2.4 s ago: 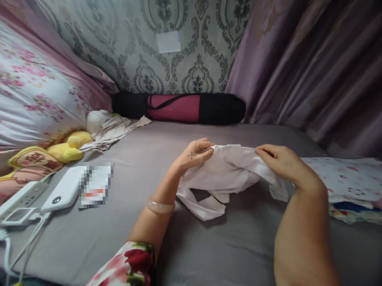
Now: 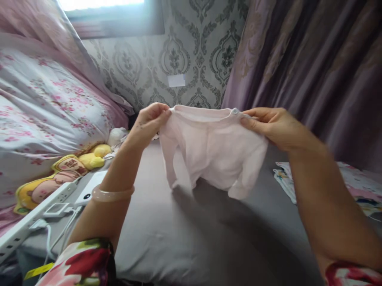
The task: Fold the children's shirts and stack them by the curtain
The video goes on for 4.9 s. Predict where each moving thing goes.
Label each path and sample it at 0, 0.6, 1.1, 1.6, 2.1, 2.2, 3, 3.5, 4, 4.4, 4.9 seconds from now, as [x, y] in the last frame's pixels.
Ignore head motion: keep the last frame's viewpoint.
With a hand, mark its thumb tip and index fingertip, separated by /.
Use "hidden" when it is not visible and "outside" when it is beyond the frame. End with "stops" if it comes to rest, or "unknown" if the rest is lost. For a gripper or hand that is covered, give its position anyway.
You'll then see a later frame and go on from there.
white long-sleeved child's shirt: [212, 147] [204, 164] [206, 157] [208, 144] [212, 139] [213, 138] [198, 195] [200, 187] [203, 177] stops
left hand: [172, 113]/[170, 115] [180, 133]/[178, 133] [180, 119]/[178, 120] [181, 113]/[182, 113] [178, 110]/[178, 110] [175, 109]/[175, 109] [176, 150]/[176, 149] [180, 152]/[181, 150] [184, 147]/[184, 147] [196, 155]/[193, 151] [196, 156]/[192, 150]
right hand: [241, 120]/[234, 119] [230, 137]/[231, 139] [237, 129]/[238, 131] [249, 133]/[244, 133] [245, 111]/[243, 110] [251, 111]/[246, 108] [230, 158]/[227, 156] [223, 156]/[221, 156] [222, 149]/[222, 149] [207, 155]/[209, 150] [222, 151]/[220, 149]

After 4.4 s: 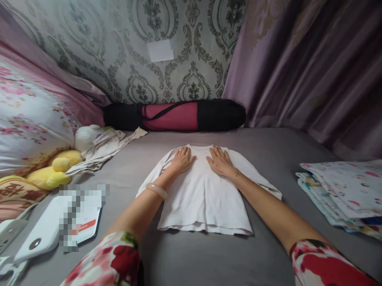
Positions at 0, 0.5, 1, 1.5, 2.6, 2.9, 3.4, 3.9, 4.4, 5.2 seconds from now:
left hand: [194, 156]/[190, 150] [194, 157]/[189, 149] [198, 157]/[196, 152] [228, 159]/[232, 156] [235, 162]/[232, 155] [240, 165]/[232, 154] [242, 168]/[232, 155] [244, 170]/[232, 155] [240, 168]/[231, 155] [225, 177]/[219, 164]
right hand: [208, 157]/[211, 149] [228, 150]/[225, 147] [261, 186]/[262, 180] [268, 176]/[262, 171] [287, 161]/[285, 160] [293, 160]/[289, 155] [293, 172]/[284, 163] [272, 167]/[268, 159] [240, 163]/[242, 157] [266, 170]/[264, 163]

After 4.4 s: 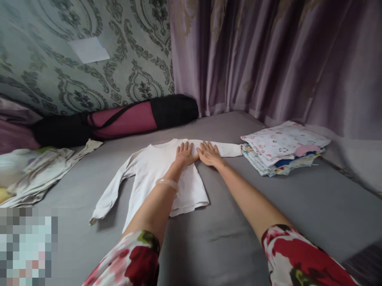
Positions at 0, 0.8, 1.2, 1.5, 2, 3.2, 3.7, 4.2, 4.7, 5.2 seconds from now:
left hand: [199, 153]/[192, 144] [185, 164]/[181, 154] [140, 171]/[139, 165] [116, 180]/[114, 178] [121, 199]/[119, 192] [74, 181]/[74, 181] [90, 174]/[95, 170] [129, 163]/[125, 160] [95, 180]/[89, 177] [93, 179]/[91, 180]
right hand: [197, 148]/[200, 143] [219, 149]/[218, 143] [191, 149]/[192, 142] [178, 152]/[183, 144] [146, 159]/[143, 157] [132, 162]/[133, 154] [131, 163]/[134, 154] [132, 163]/[134, 154] [131, 163]/[134, 154] [147, 166]/[145, 160]

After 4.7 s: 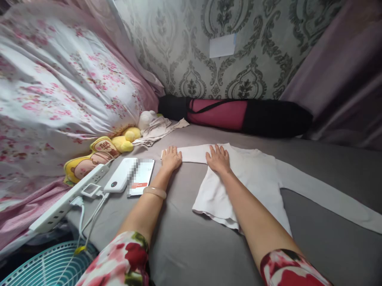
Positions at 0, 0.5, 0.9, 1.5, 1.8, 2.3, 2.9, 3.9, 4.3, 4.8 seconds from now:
white long-sleeved child's shirt: [244, 185] [244, 185] [244, 185] [240, 187] [239, 186] [244, 189] [243, 189] [244, 192] [242, 193] [239, 189]
left hand: [180, 152]/[175, 147] [181, 151]/[178, 151] [200, 164]/[200, 163] [194, 156]/[200, 157] [197, 167]/[195, 168] [209, 193]/[200, 196] [203, 198]/[203, 178] [203, 206]/[195, 204] [196, 186]/[187, 190] [207, 168]/[203, 170]
right hand: [208, 153]/[211, 146] [225, 165]/[222, 158] [275, 204]/[265, 196] [282, 227]/[290, 231] [287, 233]/[289, 237] [287, 230]/[287, 228] [292, 249]/[286, 243] [297, 262]/[295, 263] [304, 234]/[300, 239] [291, 193]/[284, 188]

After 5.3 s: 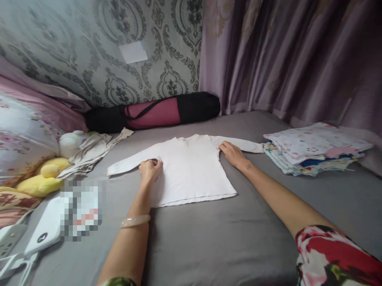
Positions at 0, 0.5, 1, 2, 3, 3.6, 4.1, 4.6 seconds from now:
left hand: [162, 163]/[159, 167] [158, 160]/[157, 165] [157, 159]/[157, 161] [181, 164]/[177, 157] [187, 196]/[185, 177] [195, 184]/[191, 173] [200, 186]/[194, 172] [201, 186]/[194, 172]
right hand: [225, 150]/[219, 151] [211, 153]/[209, 150] [197, 164]/[200, 153] unknown

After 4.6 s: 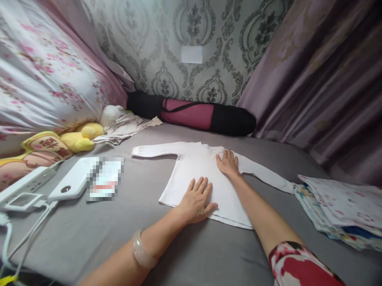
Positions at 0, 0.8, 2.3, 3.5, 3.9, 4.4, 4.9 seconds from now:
left hand: [217, 204]/[212, 185] [204, 189]/[192, 173] [194, 182]/[186, 170] [167, 167]/[169, 165] [171, 168]/[176, 162] [191, 184]/[186, 171] [189, 184]/[185, 172]
right hand: [219, 155]/[226, 151] [200, 156]/[200, 150] [186, 163]/[188, 154] [175, 170]/[180, 160] [167, 202]/[164, 182] [215, 202]/[214, 186] [248, 209]/[236, 200]

